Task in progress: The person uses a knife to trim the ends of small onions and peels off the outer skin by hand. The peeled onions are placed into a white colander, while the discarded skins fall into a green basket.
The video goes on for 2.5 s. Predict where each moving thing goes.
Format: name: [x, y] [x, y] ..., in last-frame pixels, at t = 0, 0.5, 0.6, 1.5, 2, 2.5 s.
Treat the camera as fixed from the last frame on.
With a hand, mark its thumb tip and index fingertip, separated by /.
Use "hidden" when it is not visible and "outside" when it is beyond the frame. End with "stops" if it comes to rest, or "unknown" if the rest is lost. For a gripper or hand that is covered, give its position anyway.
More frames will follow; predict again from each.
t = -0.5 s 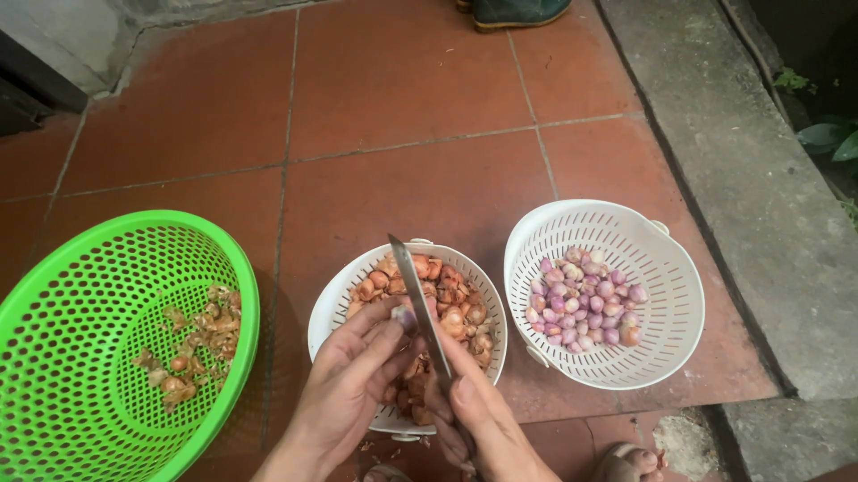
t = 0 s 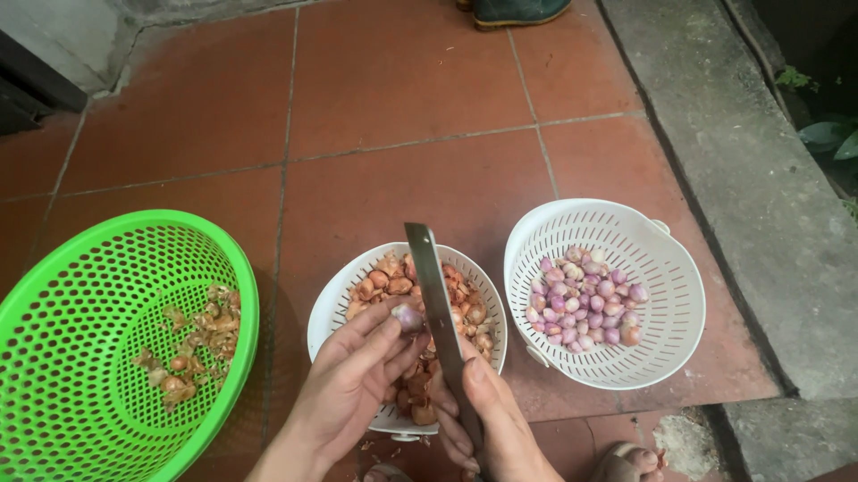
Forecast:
kitchen knife: [441, 321] [441, 327] [452, 324] [464, 323] [420, 327] [424, 328]
small purple onion: [409, 317] [406, 317] [413, 322] [419, 332] [412, 325] [411, 325]
left hand: [398, 326]/[413, 303] [404, 323]/[417, 295] [412, 334]/[418, 309] [416, 351]/[422, 314] [408, 347]/[408, 311] [410, 346]/[409, 312]
right hand: [471, 364]/[424, 317] [474, 366]/[433, 381] [482, 360]/[448, 401] [498, 350]/[462, 400] [454, 383]/[433, 320] [454, 383]/[431, 321]

